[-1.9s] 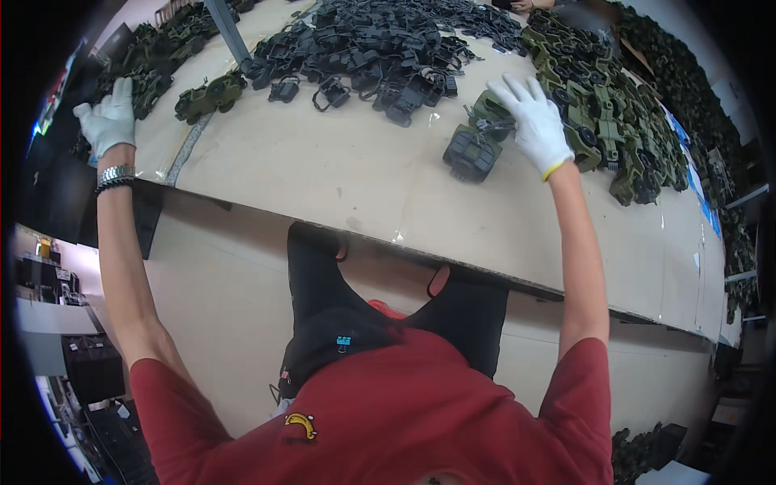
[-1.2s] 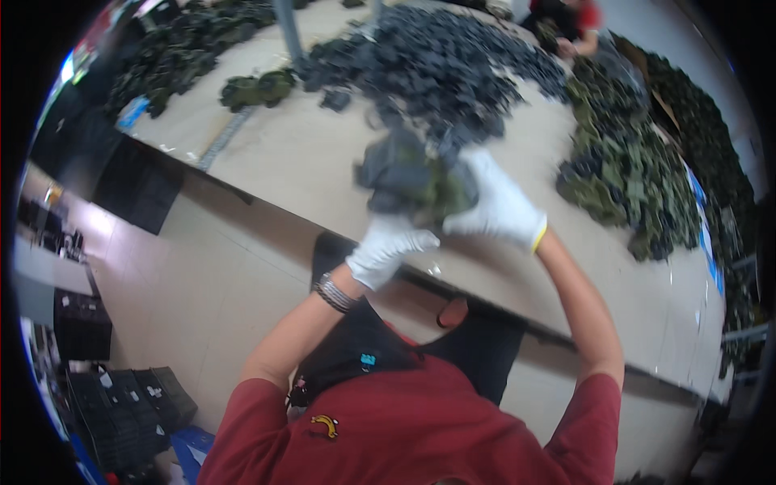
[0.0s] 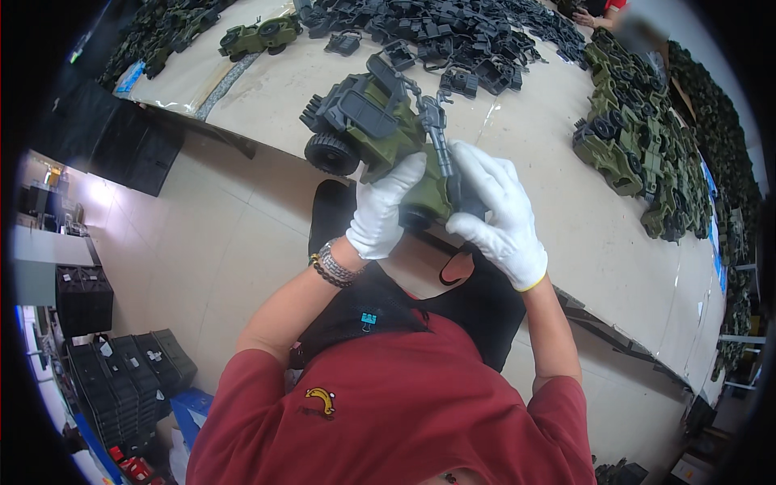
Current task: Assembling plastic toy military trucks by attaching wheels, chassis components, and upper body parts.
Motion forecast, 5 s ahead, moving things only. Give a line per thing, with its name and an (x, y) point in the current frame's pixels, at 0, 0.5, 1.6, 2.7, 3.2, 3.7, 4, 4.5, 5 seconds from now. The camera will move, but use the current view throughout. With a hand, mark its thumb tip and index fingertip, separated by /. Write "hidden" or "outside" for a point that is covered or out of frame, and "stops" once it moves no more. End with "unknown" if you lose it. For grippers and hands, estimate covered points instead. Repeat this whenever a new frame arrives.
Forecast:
green toy truck with gray gun: (382, 139) (384, 133) outside hidden hidden hidden hidden hidden hidden
green toy truck with gray gun: hidden hidden (560, 43) (464, 53) (371, 145) (365, 146) (375, 149) (384, 149) (389, 155)
dark gray plastic seat: hidden hidden hidden hidden (492, 82) (513, 155) (510, 156) (464, 188) (463, 223)
left hand: (408, 154)/(420, 144) (407, 144)/(425, 138) (130, 19)/(157, 1) (456, 116)/(443, 90) (378, 143)/(389, 130) (375, 145)/(388, 129) (392, 148)/(398, 135) (420, 177)/(420, 157) (417, 175)/(418, 149)
right hand: (446, 227)/(461, 152) (439, 235)/(457, 146) (560, 89)/(574, 71) (496, 89)/(514, 82) (501, 74)/(518, 77) (505, 179)/(514, 144) (502, 181)/(496, 137) (445, 218)/(451, 151) (426, 272)/(447, 156)

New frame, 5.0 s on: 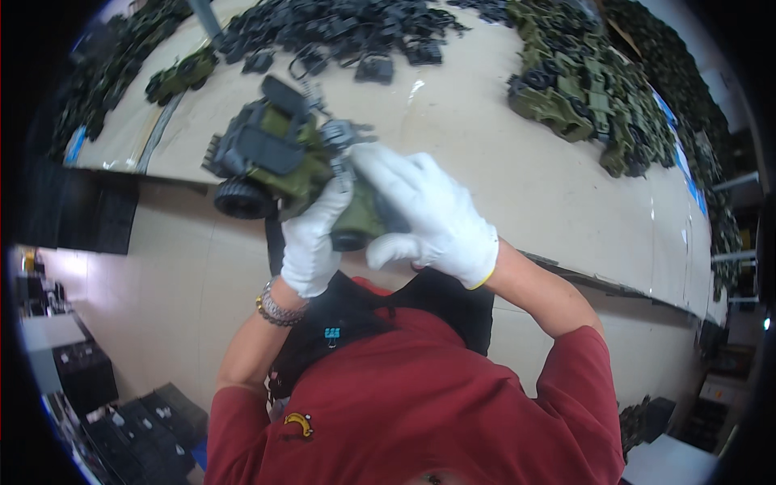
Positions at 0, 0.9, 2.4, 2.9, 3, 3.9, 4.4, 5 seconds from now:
green toy truck with gray gun: (301, 167) (210, 119) hidden hidden hidden hidden hidden hidden
green toy truck: (548, 107) (548, 107) (317, 163) (343, 146) (340, 149) (398, 171) (515, 10) (466, 0)
dark gray plastic seat: (423, 51) (423, 51) (450, 66) (435, 175) (426, 179) (448, 151) (530, 4) hidden
left hand: (339, 178)/(338, 151) (185, 87)/(222, 89) (324, 152)/(336, 140) (358, 142)/(370, 134) (358, 145)/(368, 134) (385, 145)/(439, 146) (431, 161)/(448, 172) (418, 163)/(432, 169)
right hand: (368, 274)/(363, 151) (536, 137)/(559, 102) (436, 74)/(452, 60) (428, 205)/(412, 143) (425, 209)/(407, 146) (422, 215)/(466, 132) (512, 4)/outside (553, 53)/(561, 44)

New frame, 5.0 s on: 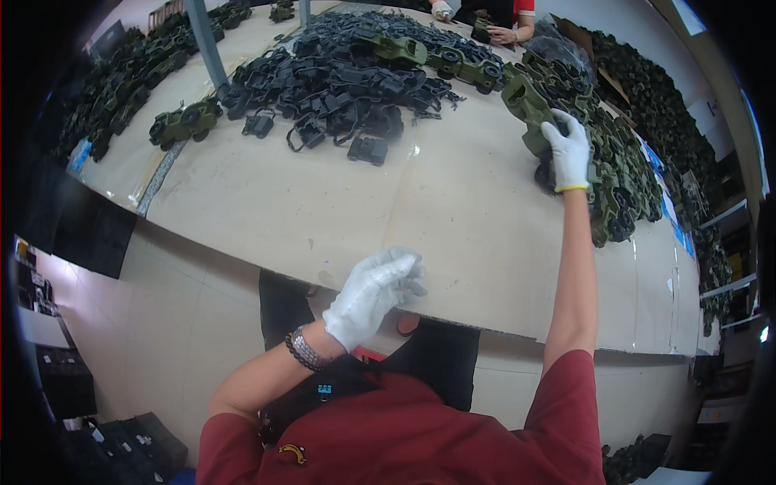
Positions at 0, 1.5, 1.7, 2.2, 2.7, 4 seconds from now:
green toy truck: (530, 107) (309, 234) (312, 237) (311, 241) (310, 251) (526, 115)
dark gray plastic seat: (367, 149) (405, 245) (386, 282) (383, 288) (381, 296) hidden
left hand: (403, 255)/(416, 256) (335, 251)/(331, 212) (348, 258)/(337, 213) (355, 269)/(338, 226) (352, 275)/(337, 230) (446, 248)/(458, 249)
right hand: (541, 125)/(550, 113) (398, 265)/(405, 205) (384, 298)/(377, 240) (375, 308)/(382, 246) (371, 316)/(388, 251) (581, 156)/(550, 132)

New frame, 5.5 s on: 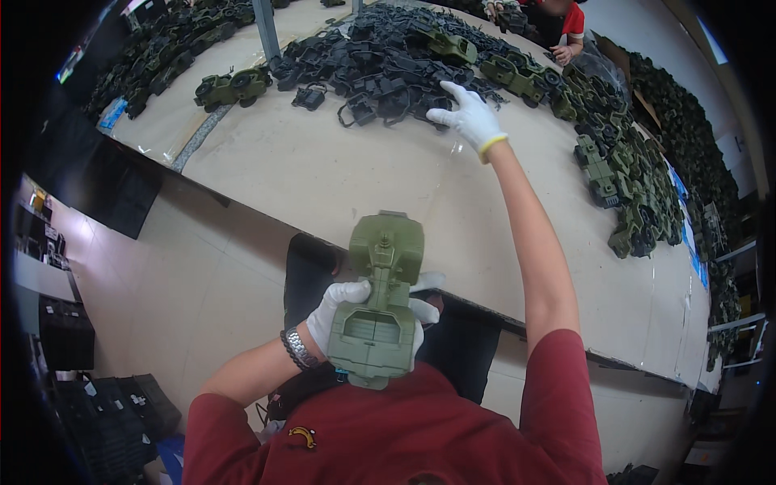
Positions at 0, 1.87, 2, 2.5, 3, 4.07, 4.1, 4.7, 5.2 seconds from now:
green toy truck: (380, 297) (384, 214) (401, 222) (539, 222) (602, 110) hidden hidden hidden hidden
dark gray plastic seat: (436, 109) (453, 266) (458, 241) hidden hidden hidden hidden hidden hidden
green toy truck with gray gun: hidden (519, 141) (519, 141) (519, 141) (525, 136) (347, 149) stops
green toy truck: hidden hidden hidden hidden hidden (463, 193) (455, 203) (419, 266) (398, 220)
dark gray plastic seat: hidden hidden hidden hidden hidden (504, 103) (504, 103) (477, 99) (522, 123)
left hand: (359, 276)/(435, 284) (416, 231)/(417, 216) (408, 200)/(446, 211) (529, 231)/(534, 236) (526, 167)/(519, 132) (403, 193)/(436, 192) (399, 193)/(435, 199) (403, 281)/(443, 271) (389, 222)/(418, 211)
right hand: (426, 116)/(439, 91) (432, 305)/(447, 225) (434, 319)/(470, 214) (618, 250)/(597, 223) (617, 123)/(626, 123) (521, 204)/(479, 200) (519, 206)/(476, 205) (471, 103)/(476, 89) (510, 125)/(520, 114)

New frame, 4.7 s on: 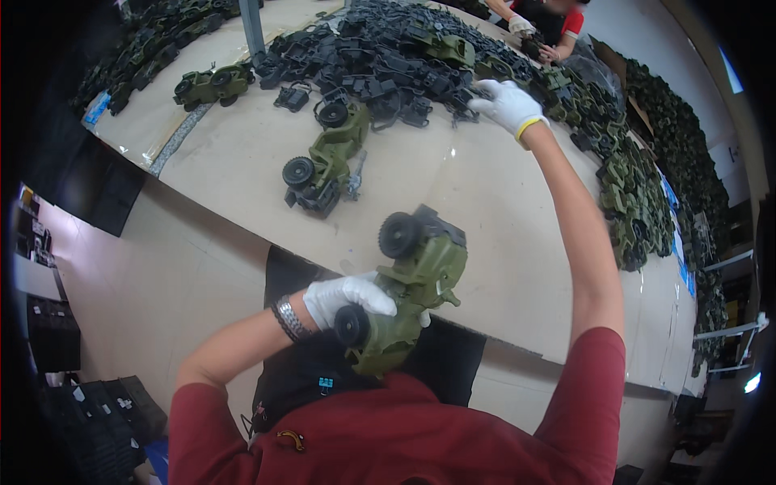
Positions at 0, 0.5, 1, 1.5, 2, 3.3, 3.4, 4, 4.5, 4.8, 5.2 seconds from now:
green toy truck with gray gun: (327, 158) (327, 158) (327, 158) (327, 158) (327, 158) (327, 158) (327, 158) (338, 171) (359, 170) stops
green toy truck: (403, 291) (380, 244) (394, 224) (373, 231) (385, 227) (590, 74) (569, 47) hidden hidden hidden hidden
dark gray plastic seat: (468, 105) (514, 130) (521, 241) (450, 298) (443, 315) hidden hidden hidden hidden hidden hidden
green toy truck with gray gun: (443, 48) (443, 48) (443, 48) (443, 48) (443, 48) (443, 48) (443, 48) (427, 44) (363, 62) (268, 191) (270, 225)
left hand: (385, 311)/(428, 294) (370, 249)/(401, 232) (399, 221)/(411, 204) (396, 237)/(407, 222) (422, 270)/(415, 235) (351, 213)/(308, 161) (345, 208)/(296, 157) (339, 228)/(322, 191) (347, 209)/(297, 156) (272, 192)/(282, 167) (262, 237)/(277, 208)
right hand: (461, 108)/(466, 93) (501, 131)/(512, 119) (508, 251)/(527, 224) (424, 302)/(445, 244) (422, 332)/(444, 249) (614, 93)/(597, 84) (550, 40)/(560, 44) (445, 68)/(449, 39) (398, 118)/(406, 65) (392, 79)/(393, 65) (450, 60)/(457, 60)

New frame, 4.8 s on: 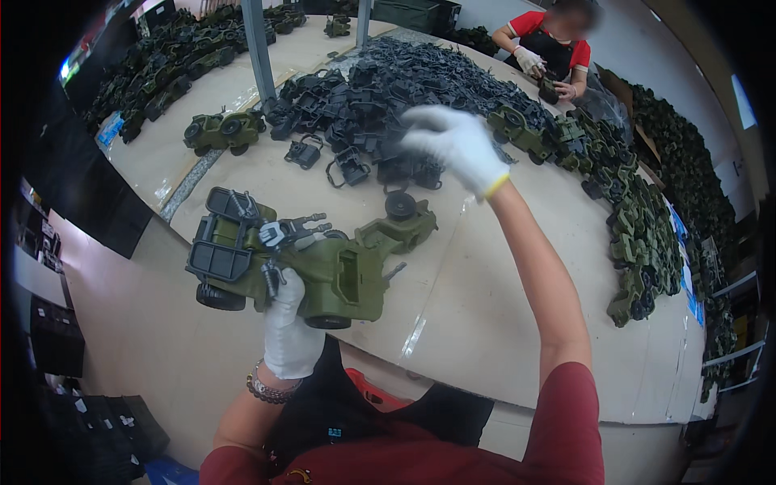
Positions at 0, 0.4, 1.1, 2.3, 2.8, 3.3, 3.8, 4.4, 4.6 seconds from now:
green toy truck with gray gun: (390, 235) (390, 235) (390, 235) (390, 235) (390, 235) (390, 235) (390, 235) (378, 243) (353, 258)
green toy truck with gray gun: (289, 263) (290, 291) (394, 294) (381, 284) (385, 333) (251, 218) (170, 258) (100, 306) (100, 306)
dark gray plastic seat: hidden (466, 134) (508, 284) (450, 379) (461, 372) (325, 218) hidden hidden hidden
dark gray plastic seat: hidden hidden hidden hidden hidden hidden (475, 148) (530, 252) (542, 286)
left hand: (295, 274)/(304, 241) (284, 313)/(297, 276) (404, 308)/(419, 286) (418, 347)/(409, 311) (381, 345)/(447, 342) (223, 193)/(269, 194) (278, 187)/(260, 139) (371, 272)/(353, 237) (336, 278)/(325, 235)
right hand: (418, 146)/(418, 127) (475, 115)/(481, 114) (494, 299)/(513, 267) (440, 402)/(454, 347) (433, 453)/(488, 370) (477, 250)/(487, 220) (469, 155)/(488, 128) (544, 238)/(539, 224) (548, 286)/(552, 274)

